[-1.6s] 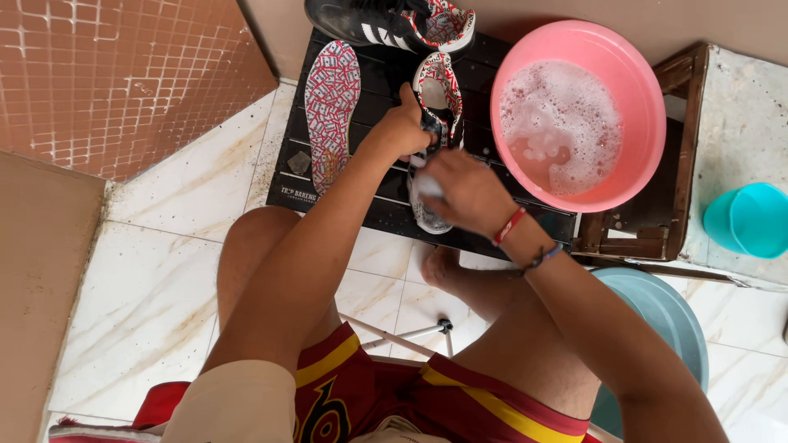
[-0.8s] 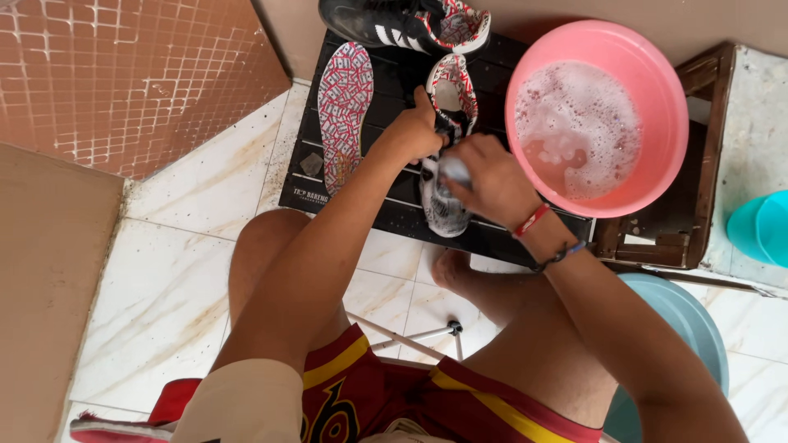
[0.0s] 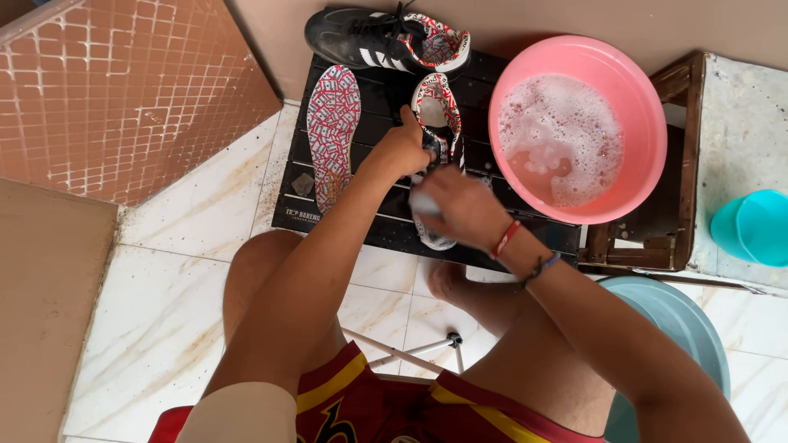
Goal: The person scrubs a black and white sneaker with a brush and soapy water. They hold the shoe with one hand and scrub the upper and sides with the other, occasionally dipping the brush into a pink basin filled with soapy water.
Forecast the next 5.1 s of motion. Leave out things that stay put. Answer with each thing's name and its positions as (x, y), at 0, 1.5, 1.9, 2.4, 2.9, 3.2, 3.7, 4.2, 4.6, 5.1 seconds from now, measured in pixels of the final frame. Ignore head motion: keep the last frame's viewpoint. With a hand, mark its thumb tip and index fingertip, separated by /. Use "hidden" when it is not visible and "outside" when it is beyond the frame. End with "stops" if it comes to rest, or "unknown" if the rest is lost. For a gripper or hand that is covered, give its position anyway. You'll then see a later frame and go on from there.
black sneaker with white stripes: (438, 158) (438, 157) (435, 163) (430, 161) (429, 137) (438, 122) (438, 114) (462, 101) (455, 95) (454, 95)
pale blue scrub brush: (425, 203) (441, 213) (463, 211) (491, 204) (511, 169) (553, 157) (565, 120) (538, 124) (525, 125) (540, 93)
left hand: (426, 148)/(402, 109) (422, 115)/(404, 90) (430, 125)/(389, 92) (419, 134)/(386, 85) (433, 123)/(399, 71) (444, 111)/(408, 55) (445, 109)/(398, 35) (451, 102)/(429, 18) (446, 98)/(424, 14) (444, 65)/(413, 14)
right hand: (418, 210)/(417, 194) (422, 204)/(434, 187) (442, 208)/(448, 186) (469, 205)/(466, 184) (498, 149)/(497, 142) (566, 140)/(542, 130) (542, 131)/(570, 99) (518, 138)/(543, 115) (508, 145)/(530, 121) (526, 97)/(554, 64)

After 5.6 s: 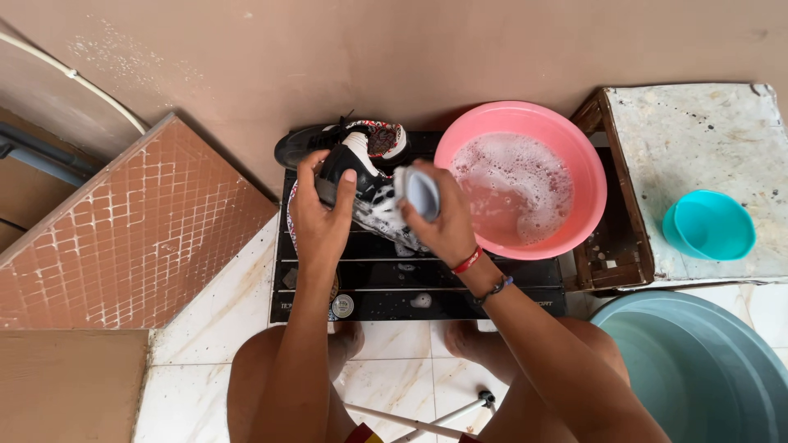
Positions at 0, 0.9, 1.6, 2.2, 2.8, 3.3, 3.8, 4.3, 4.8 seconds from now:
black sneaker with white stripes: (372, 194) (365, 181) (363, 178) (362, 181) (372, 190) (376, 179) (387, 193) (382, 191) (379, 182)
pale blue scrub brush: (417, 193) (390, 210) (383, 214) (379, 227) (404, 194) (390, 217) (419, 178) (415, 193) (392, 219)
left hand: (350, 172)/(327, 151) (347, 171)/(336, 146) (346, 168)/(334, 143) (332, 168)/(333, 150) (344, 171)/(346, 150) (346, 170)/(355, 149) (349, 171)/(360, 150) (340, 173)/(364, 151) (342, 173)/(363, 153)
right hand: (404, 201)/(416, 167) (375, 216)/(379, 190) (370, 224)/(372, 198) (364, 234)/(366, 205) (386, 200)/(401, 168) (372, 224)/(378, 196) (401, 177)/(416, 144) (392, 200)/(411, 168) (378, 231)/(382, 204)

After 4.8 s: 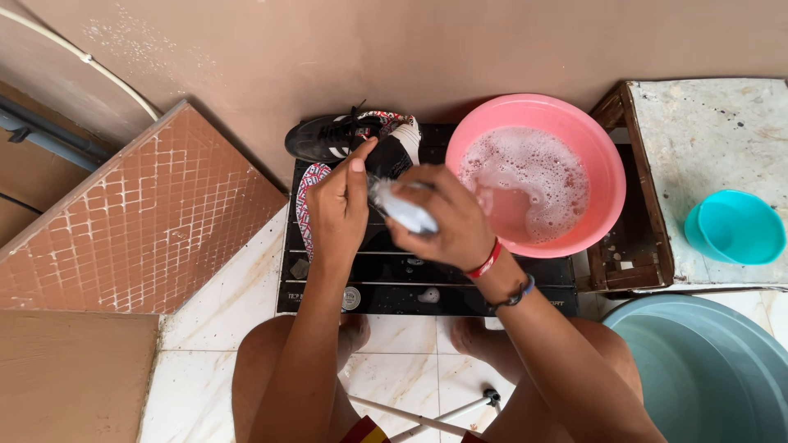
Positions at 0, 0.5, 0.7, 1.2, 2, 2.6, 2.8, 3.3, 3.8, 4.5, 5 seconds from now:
black sneaker with white stripes: (390, 170) (394, 185) (390, 167) (397, 186) (389, 170) (397, 188) (400, 172) (403, 164) (409, 185) (397, 194) (415, 190)
pale blue scrub brush: (403, 208) (433, 172) (400, 212) (434, 160) (415, 189) (435, 168) (406, 213) (413, 201) (446, 158) (420, 183) (453, 149)
left hand: (353, 159)/(375, 139) (352, 164)/(368, 144) (349, 163)/(369, 145) (358, 162)/(380, 139) (346, 164)/(367, 143) (353, 164)/(375, 143) (359, 162)/(383, 145) (365, 163)/(388, 149) (361, 163)/(383, 143) (363, 166)/(386, 148) (367, 168)/(390, 148)
right hand: (388, 220)/(394, 192) (413, 175)/(439, 144) (381, 223)/(394, 194) (414, 162)/(440, 126) (396, 198)/(413, 171) (415, 169)/(433, 140) (389, 224)/(386, 203) (394, 214)/(397, 188) (429, 158)/(443, 126) (401, 184)/(406, 155) (432, 148)/(450, 105)

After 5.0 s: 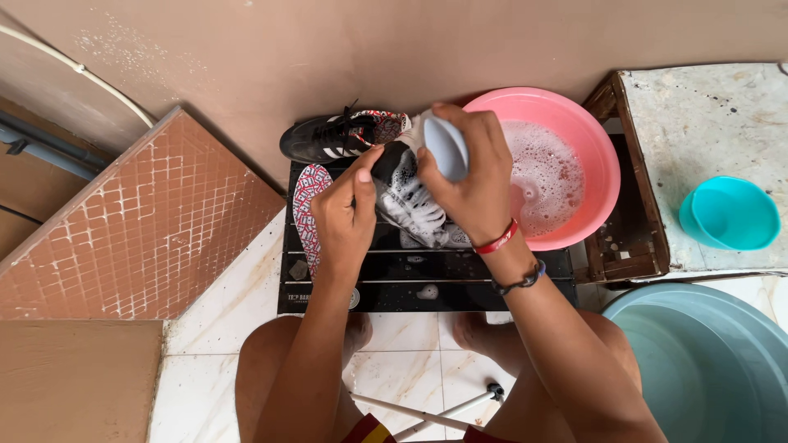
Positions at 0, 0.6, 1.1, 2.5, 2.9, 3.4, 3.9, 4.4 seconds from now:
black sneaker with white stripes: (406, 190) (384, 192) (386, 202) (413, 201) (411, 202) (408, 199) (402, 200) (412, 193)
pale blue scrub brush: (442, 148) (408, 192) (406, 197) (435, 149) (429, 148) (435, 155) (426, 174) (482, 123)
left hand: (357, 170)/(380, 149) (350, 170)/(371, 148) (356, 171)/(377, 153) (366, 184)/(386, 160) (367, 183)/(387, 159) (360, 184)/(381, 160) stops
right hand: (421, 147)/(437, 104) (391, 196)/(381, 159) (389, 207)/(370, 172) (413, 161)/(430, 119) (408, 160)/(423, 119) (412, 166)/(432, 123) (405, 189)/(418, 162) (465, 117)/(491, 127)

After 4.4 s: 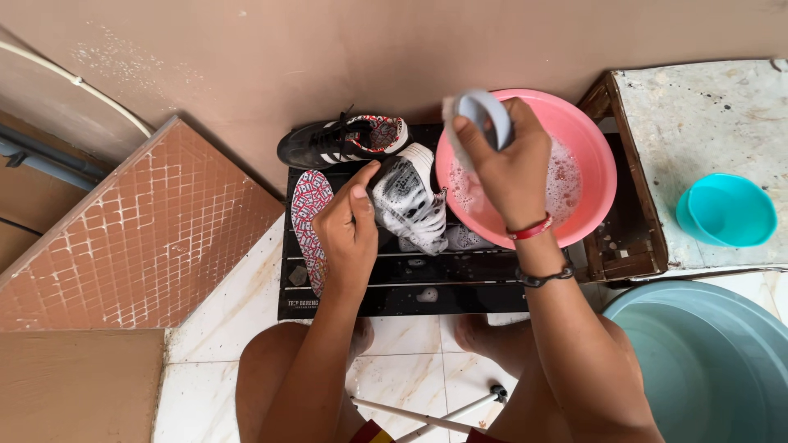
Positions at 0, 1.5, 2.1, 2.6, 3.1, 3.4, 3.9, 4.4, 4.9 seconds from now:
black sneaker with white stripes: (409, 197) (385, 196) (402, 202) stops
pale blue scrub brush: (477, 126) (423, 210) (441, 164) (440, 160) (433, 172) (431, 168) (429, 179) (430, 191) (439, 209)
left hand: (352, 187)/(376, 165) (364, 179)/(359, 157) (388, 187)/(378, 161) (386, 185)/(376, 158) (380, 182)/(371, 158) stops
right hand: (459, 120)/(486, 130) (406, 209)/(419, 203) (421, 149)/(442, 161) (419, 151)/(440, 159) (416, 164)/(430, 162) (413, 162)/(427, 157) (411, 169)/(426, 169) (411, 184)/(423, 182) (413, 212)/(426, 206)

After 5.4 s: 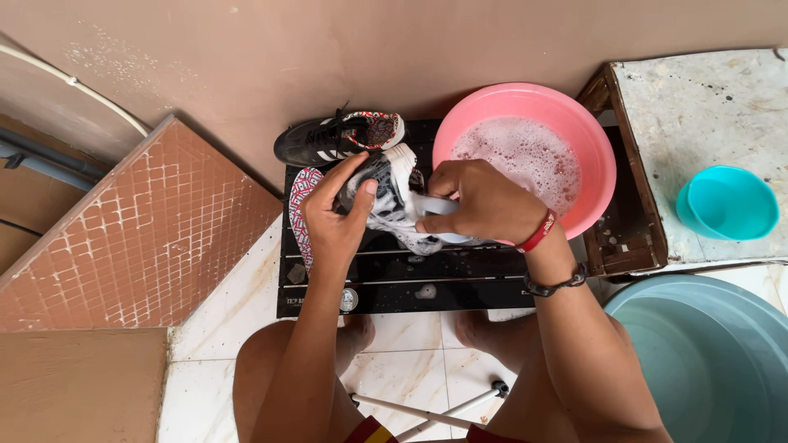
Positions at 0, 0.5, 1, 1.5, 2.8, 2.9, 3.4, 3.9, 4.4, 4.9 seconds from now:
black sneaker with white stripes: (389, 197) (389, 195) (393, 197) (392, 194) (405, 195) (407, 199) (400, 203) (407, 205) (402, 207) (409, 204)
pale blue scrub brush: (437, 215) (432, 200) (443, 188) (441, 183) (454, 150) (478, 134) (426, 177) (438, 164) (442, 176) (470, 146)
left hand: (370, 181)/(362, 156) (369, 180)/(360, 155) (374, 181)/(364, 156) (371, 180)/(362, 155) (399, 187)/(377, 155) (404, 193)/(382, 156) (423, 205)/(383, 158) (431, 215)/(393, 164) (429, 224)/(398, 171) (427, 222)/(397, 170)
right hand: (419, 227)/(435, 218) (417, 216)/(438, 210) (439, 204)/(443, 195) (434, 203)/(445, 192) (436, 148)/(447, 119) (460, 130)/(476, 100) (401, 182)/(414, 163) (419, 188)/(428, 143) (420, 201)/(414, 162) (442, 166)/(449, 128)

